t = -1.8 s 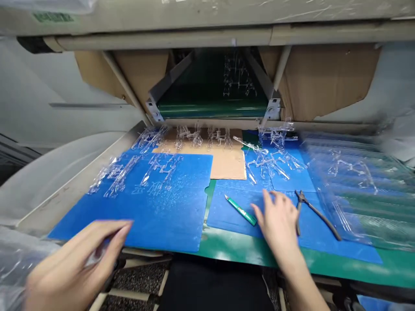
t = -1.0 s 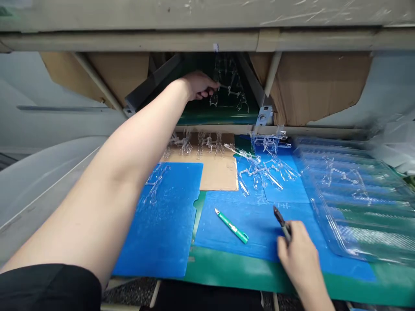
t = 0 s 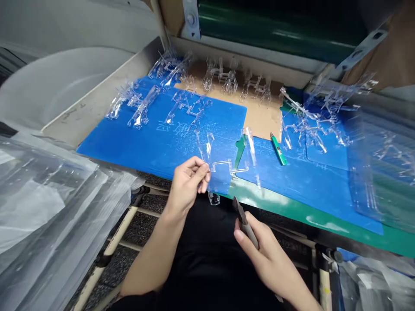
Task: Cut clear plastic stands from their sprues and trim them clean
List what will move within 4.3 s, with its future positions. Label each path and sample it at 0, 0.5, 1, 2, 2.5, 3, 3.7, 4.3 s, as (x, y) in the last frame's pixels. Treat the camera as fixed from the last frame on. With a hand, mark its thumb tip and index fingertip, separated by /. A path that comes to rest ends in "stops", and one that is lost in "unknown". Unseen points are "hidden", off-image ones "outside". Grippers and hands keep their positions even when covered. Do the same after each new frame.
dark-handled cutting pliers: (244, 225) (246, 208) (250, 204) (267, 191) (293, 221) (274, 208) (258, 212) (263, 206)
clear plastic sprue: (230, 167) (256, 182) (260, 182) (273, 169) (274, 174) (289, 180) (275, 190) (279, 186)
clear plastic stand: (209, 168) (238, 180) (244, 179) (235, 158) (232, 148) stops
clear plastic stand: (252, 159) (281, 183) (284, 182) (289, 169) (290, 179) (264, 177) (247, 185) (248, 183)
left hand: (212, 162)/(205, 172) (238, 175)/(229, 185) (244, 174)/(235, 185) (245, 154)/(230, 155) (279, 169)/(282, 170) (276, 173)/(257, 179) (262, 185)/(246, 190) (268, 181)/(254, 186)
right hand: (238, 227)/(240, 236) (238, 216)/(242, 225) (243, 214)/(244, 222) (256, 195)/(258, 206) (284, 226)/(281, 238) (262, 216)/(261, 224) (249, 219)/(250, 227) (257, 214)/(259, 225)

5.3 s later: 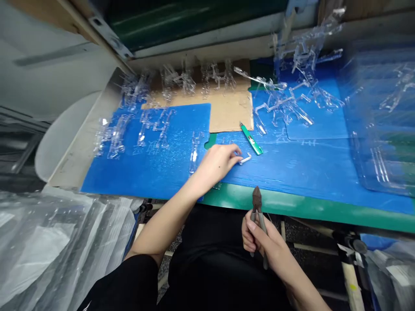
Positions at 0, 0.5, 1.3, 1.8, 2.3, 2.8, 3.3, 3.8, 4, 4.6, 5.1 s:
dark-handled cutting pliers: (258, 214) (318, 155) (326, 162) stops
green utility knife: (251, 139) (251, 139) (238, 168) (203, 248) (221, 223) (217, 232) (214, 237) (223, 219) (213, 231) (209, 251) (211, 246)
clear plastic stand: (223, 168) (226, 161) (186, 159) (191, 172) (185, 177) (205, 212) (205, 217) (208, 222) (208, 227) (210, 233) (209, 227)
left hand: (244, 161)/(244, 158) (61, 84)/(4, 56) (145, 154)/(152, 167) (124, 179)/(142, 187) (152, 197)/(167, 190) (185, 227)/(193, 225) (188, 233)/(196, 228) (189, 237)/(200, 234) (178, 245)/(195, 242) (184, 250)/(196, 249) (188, 243)/(199, 245)
right hand: (249, 221)/(250, 232) (314, 159)/(331, 159) (225, 164)/(226, 161) (172, 252)/(173, 252) (216, 231)/(209, 216) (211, 239)/(204, 221) (213, 245)/(204, 222) (221, 228)/(211, 206) (214, 244)/(199, 222) (215, 259)/(193, 239) (217, 258)/(194, 237)

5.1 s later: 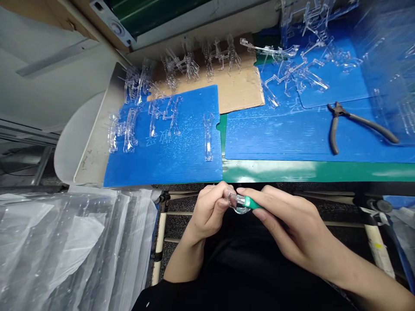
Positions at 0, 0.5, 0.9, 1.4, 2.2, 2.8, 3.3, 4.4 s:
green utility knife: (250, 203) (271, 188) (271, 177) (274, 172) (265, 169) (242, 207) (243, 209) (268, 188)
clear plastic stand: (234, 200) (240, 202) (230, 195) (223, 187) (184, 199) (208, 199) (212, 203) (250, 198)
left hand: (228, 201)/(234, 208) (237, 201)/(239, 207) (238, 201)/(229, 198) (214, 192)/(202, 167) (177, 203)/(194, 187) (214, 206)/(217, 200) (216, 209)/(218, 201) (284, 266)/(264, 254)
right hand: (258, 213)/(235, 191) (253, 192)/(247, 183) (250, 179)/(253, 188) (247, 182)/(255, 183) (257, 176)/(254, 161) (247, 212)/(234, 199) (248, 214)/(234, 198) (243, 191)/(244, 184)

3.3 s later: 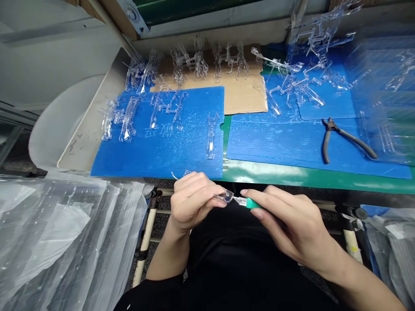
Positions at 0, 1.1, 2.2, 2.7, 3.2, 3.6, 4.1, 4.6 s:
green utility knife: (250, 204) (273, 186) hidden hidden outside (250, 172) (244, 185) (251, 180)
clear plastic stand: (211, 136) (211, 136) hidden hidden (230, 162) (217, 187) (217, 192) (223, 205)
clear plastic stand: (220, 196) (255, 195) hidden hidden hidden hidden hidden hidden
left hand: (227, 202)/(226, 195) (282, 259)/(263, 249) unknown
right hand: (254, 208)/(242, 193) (250, 188)/(251, 181) unknown

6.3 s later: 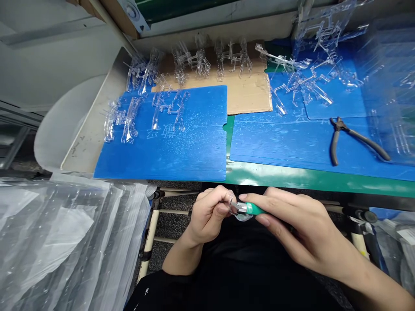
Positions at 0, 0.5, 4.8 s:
dark-handled cutting pliers: (346, 136) (346, 136) (359, 135)
green utility knife: (252, 209) (252, 205) (318, 139)
left hand: (226, 207)/(234, 211) (227, 201)/(235, 208) outside
right hand: (259, 218)/(239, 200) (259, 215)/(241, 198) (357, 144)/(364, 144)

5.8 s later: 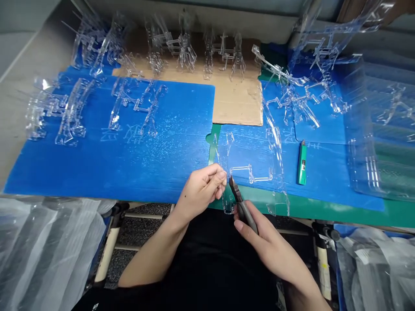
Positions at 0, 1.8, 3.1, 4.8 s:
dark-handled cutting pliers: (242, 206) hidden (269, 214) outside
clear plastic sprue: (252, 174) (298, 146) (291, 188) (284, 172)
clear plastic stand: (226, 173) (225, 152) stops
clear plastic stand: (278, 168) (262, 144) (263, 182) (273, 192)
left hand: (228, 169)/(222, 187) (283, 135)/(255, 150) (273, 185)/(258, 197) (288, 183)/(282, 160)

